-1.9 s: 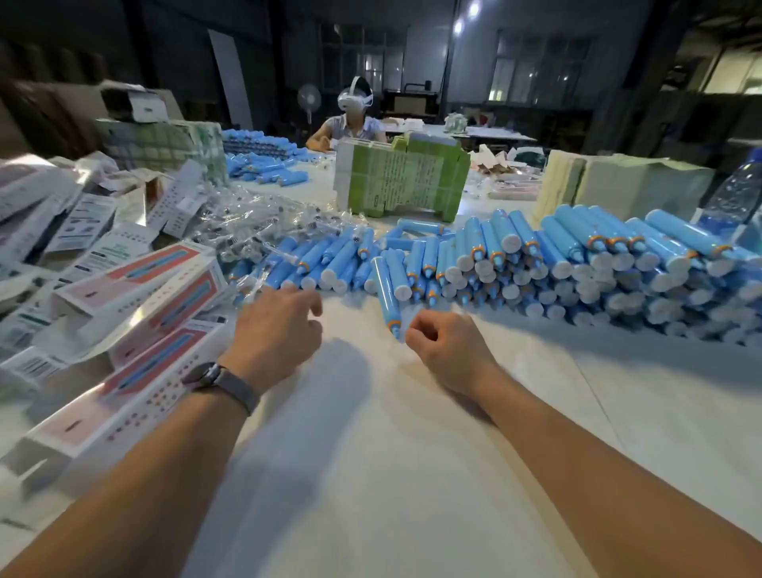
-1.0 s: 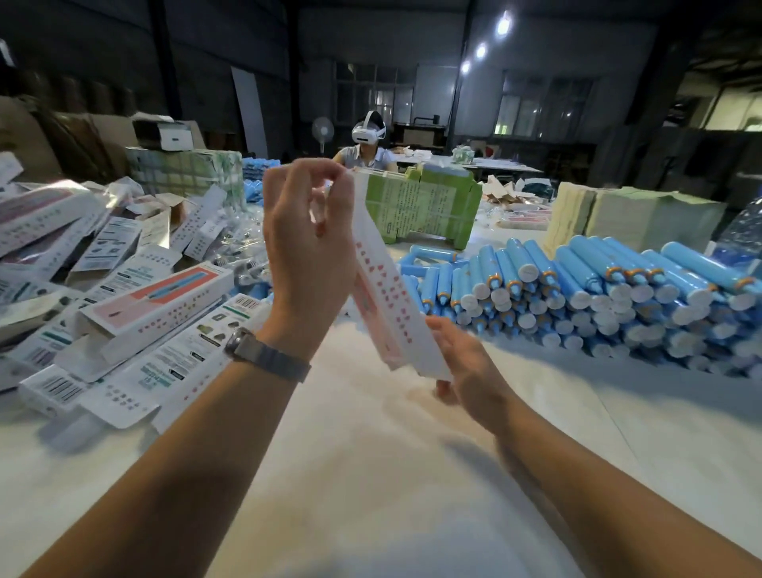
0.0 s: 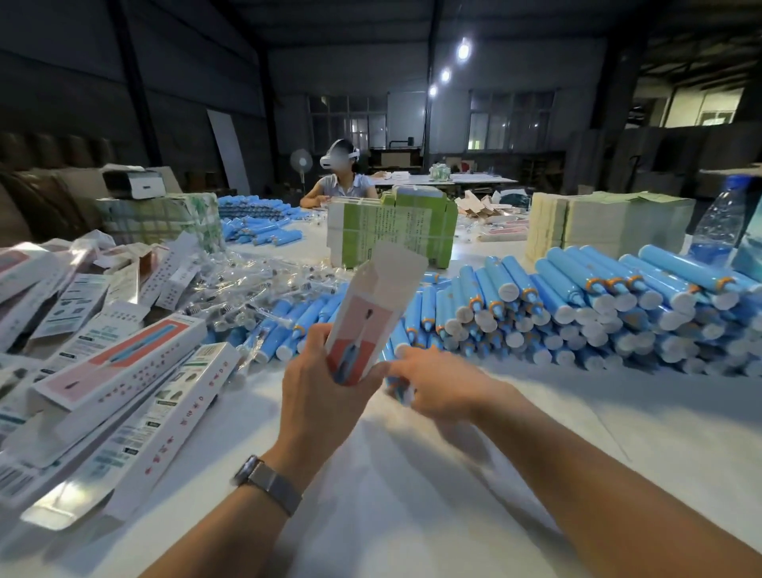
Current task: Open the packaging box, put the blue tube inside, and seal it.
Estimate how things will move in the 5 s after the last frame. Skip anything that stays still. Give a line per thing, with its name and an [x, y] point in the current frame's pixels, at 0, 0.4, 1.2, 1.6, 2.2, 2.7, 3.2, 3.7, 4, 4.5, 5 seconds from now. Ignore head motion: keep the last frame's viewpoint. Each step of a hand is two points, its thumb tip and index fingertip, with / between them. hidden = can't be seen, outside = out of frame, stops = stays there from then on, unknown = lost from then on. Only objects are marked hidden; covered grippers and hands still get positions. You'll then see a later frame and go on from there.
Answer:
white and pink toothbrush box: [363, 324] [328, 317] [344, 328] [283, 298] [262, 309] [298, 308] [338, 319] [351, 321] [369, 341] [381, 383] [393, 395]
blue tube with orange ring: [391, 364] [393, 283] [385, 274] [293, 284] hidden hidden hidden hidden hidden hidden hidden
brush head in clear wrapper: hidden hidden hidden hidden hidden [373, 264] [377, 280] hidden hidden hidden hidden
left hand: [386, 365]/[345, 342] [370, 343]/[315, 325] [351, 347]/[329, 339] [297, 322]/[269, 326] [278, 317]/[248, 320] [308, 330]/[283, 332] [346, 339]/[322, 331] [364, 342]/[338, 337] [375, 339]/[365, 320] [376, 335]/[374, 301] [386, 341]/[390, 309]
right hand: [411, 387]/[377, 381] [401, 283]/[399, 273] [380, 280]/[402, 243] [364, 277]/[352, 262] [276, 323]/[280, 330] [388, 254]/[400, 241] [364, 288]/[380, 284] [376, 295]/[378, 299] [393, 339]/[380, 315] [396, 334]/[407, 289] [412, 345]/[418, 324]

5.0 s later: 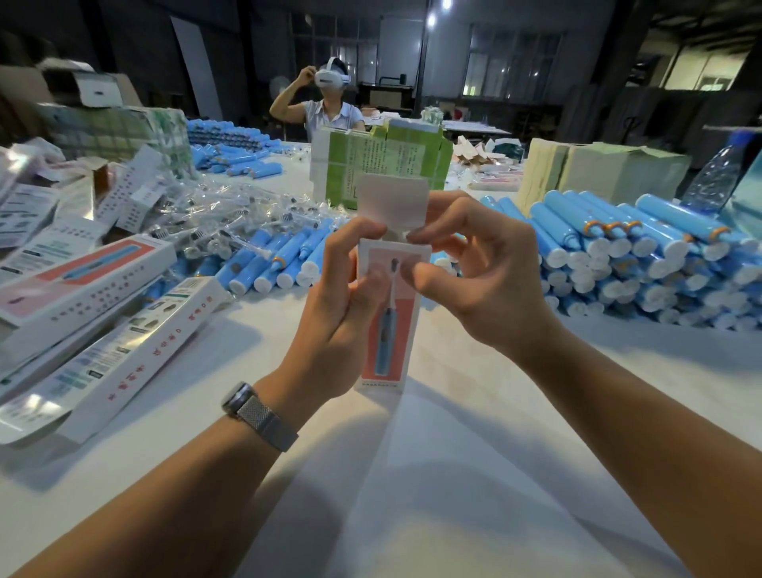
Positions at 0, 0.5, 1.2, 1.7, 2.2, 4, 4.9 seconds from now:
white and pink toothbrush box: [388, 312] [388, 315] [393, 318] [397, 318] [385, 322] outside hidden
white and pink toothbrush box: [125, 352] [125, 352] [125, 352] [125, 352] [125, 352] hidden [317, 239]
left hand: [378, 264]/[385, 226] [382, 261]/[390, 219] [391, 272]/[379, 211] [388, 271]/[392, 233] [380, 268]/[378, 240] unknown
right hand: [406, 270]/[416, 245] [399, 250]/[401, 238] [401, 233]/[401, 221] [413, 226]/[408, 227] [402, 246]/[392, 215] unknown

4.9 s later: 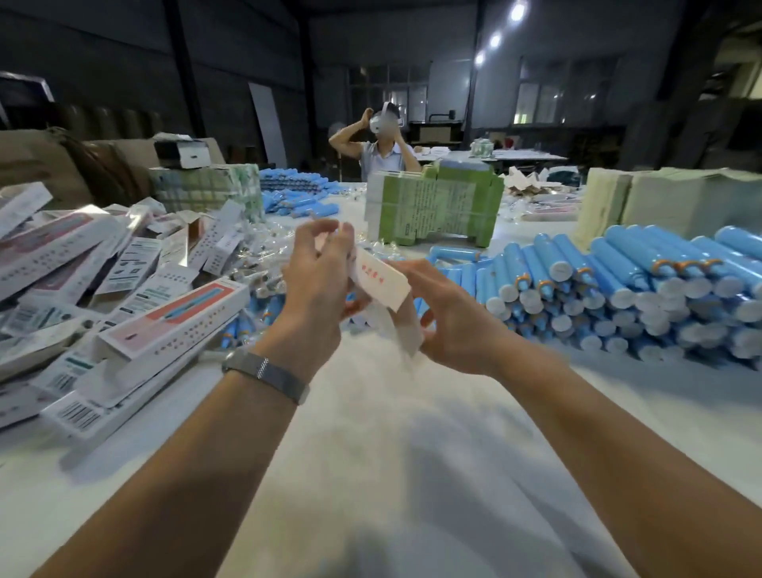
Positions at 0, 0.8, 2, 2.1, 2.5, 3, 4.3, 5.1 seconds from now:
white and pink toothbrush box: [375, 284] [374, 308] [372, 298] [375, 290] [384, 285] [387, 291] [254, 243] [414, 284]
blue tube with orange ring: hidden hidden [476, 199] [476, 191] [484, 186] [455, 187] [264, 232] hidden
left hand: [344, 221]/[344, 220] [380, 294]/[381, 267] [389, 304]/[366, 283] [390, 302]/[361, 262] [382, 306]/[362, 260] [387, 307]/[369, 266] [266, 259]/[233, 246] [428, 310]/[412, 298]
right hand: [400, 327]/[365, 262] [443, 318]/[420, 269] [455, 229]/[473, 223] [449, 233]/[474, 209] [471, 184]/[454, 186] [435, 212]/[509, 103] [273, 330]/[272, 319] [429, 251]/[448, 224]

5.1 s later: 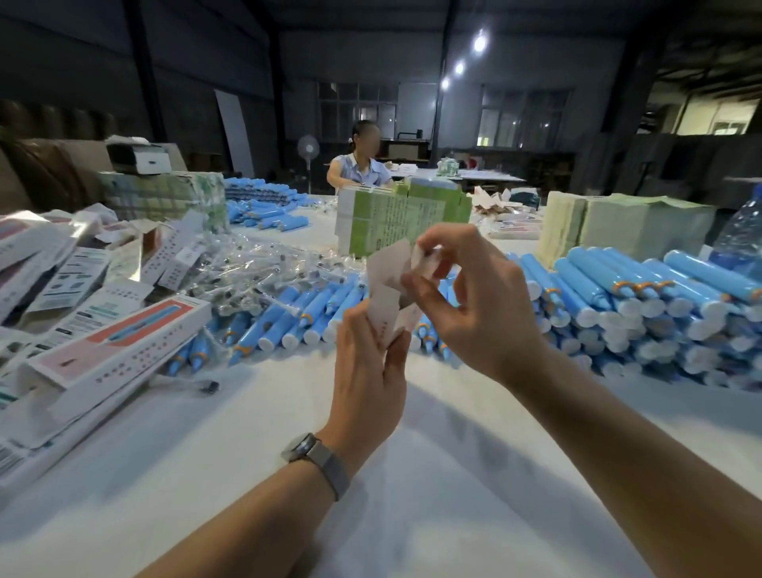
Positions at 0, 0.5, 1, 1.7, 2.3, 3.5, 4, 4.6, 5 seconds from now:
white and pink toothbrush box: [389, 304] [397, 328] [381, 367] [384, 371] [382, 374] stops
left hand: [403, 330]/[387, 318] [408, 328]/[390, 284] [375, 323]/[369, 281] [377, 329]/[375, 301] [376, 327]/[360, 273] [378, 307]/[382, 309] [381, 318]/[377, 285] [378, 319]/[378, 287] [384, 317]/[382, 301]
right hand: [406, 271]/[426, 245] [406, 297]/[406, 256] [387, 325]/[419, 262] [390, 331]/[404, 297] [390, 330]/[394, 292] [387, 304]/[388, 298] [388, 300]/[384, 294] [395, 293]/[397, 297] [404, 300]/[395, 295]

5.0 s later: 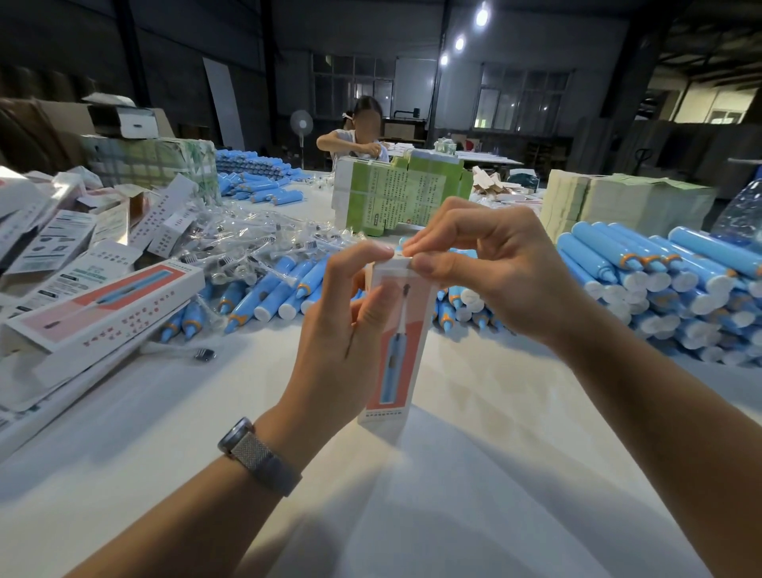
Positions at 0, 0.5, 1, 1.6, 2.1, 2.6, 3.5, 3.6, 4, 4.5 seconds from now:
white and pink toothbrush box: [394, 340] [389, 341] [389, 340] [464, 319] outside outside hidden hidden hidden hidden
white and pink toothbrush box: [109, 305] [109, 305] [109, 305] [109, 305] [109, 305] [109, 305] [206, 232] [227, 182] [313, 262] [365, 244]
white and pink toothbrush box: hidden hidden hidden hidden hidden hidden [159, 345] [178, 360] [133, 411] [133, 411]
left hand: [393, 275]/[391, 259] [376, 272]/[382, 256] [364, 275]/[380, 253] [374, 294]/[362, 244] unknown
right hand: [413, 260]/[403, 254] [407, 279]/[413, 259] [401, 266]/[407, 254] [448, 329]/[459, 224] unknown

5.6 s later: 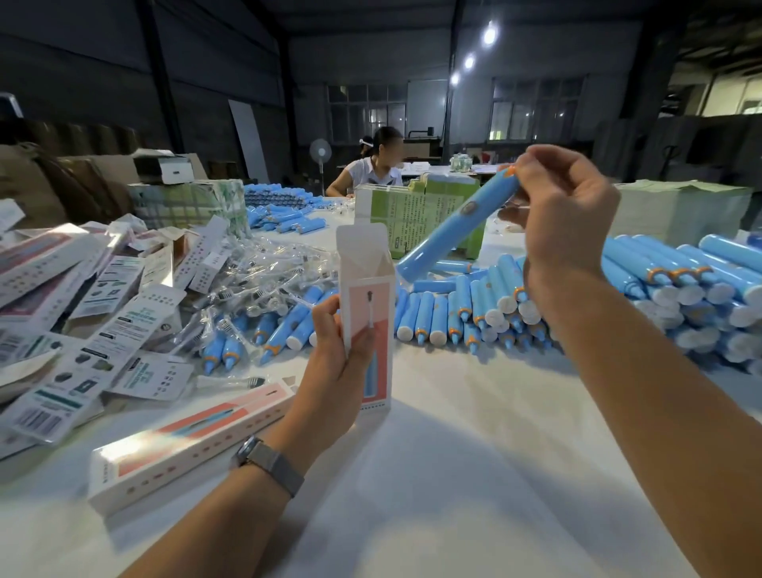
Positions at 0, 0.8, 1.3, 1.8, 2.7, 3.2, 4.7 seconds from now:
white and pink toothbrush box: [367, 334] [370, 314] [296, 290] [307, 293] [343, 313] [337, 308] [362, 347]
blue tube with orange ring: [461, 223] [387, 266] hidden hidden hidden hidden hidden
brush head in clear wrapper: hidden hidden hidden [346, 223] [379, 265] hidden hidden
left hand: [373, 327]/[360, 301] [377, 329]/[352, 307] [328, 317]/[298, 312] [348, 323]/[315, 311] [377, 333]/[344, 317] [374, 332]/[340, 309] [367, 313]/[352, 259]
right hand: [522, 161]/[525, 151] [387, 255]/[396, 245] [334, 297]/[331, 292] [341, 246]/[344, 213] [379, 282]/[377, 245] [363, 292]/[363, 283] [382, 298]/[405, 245]

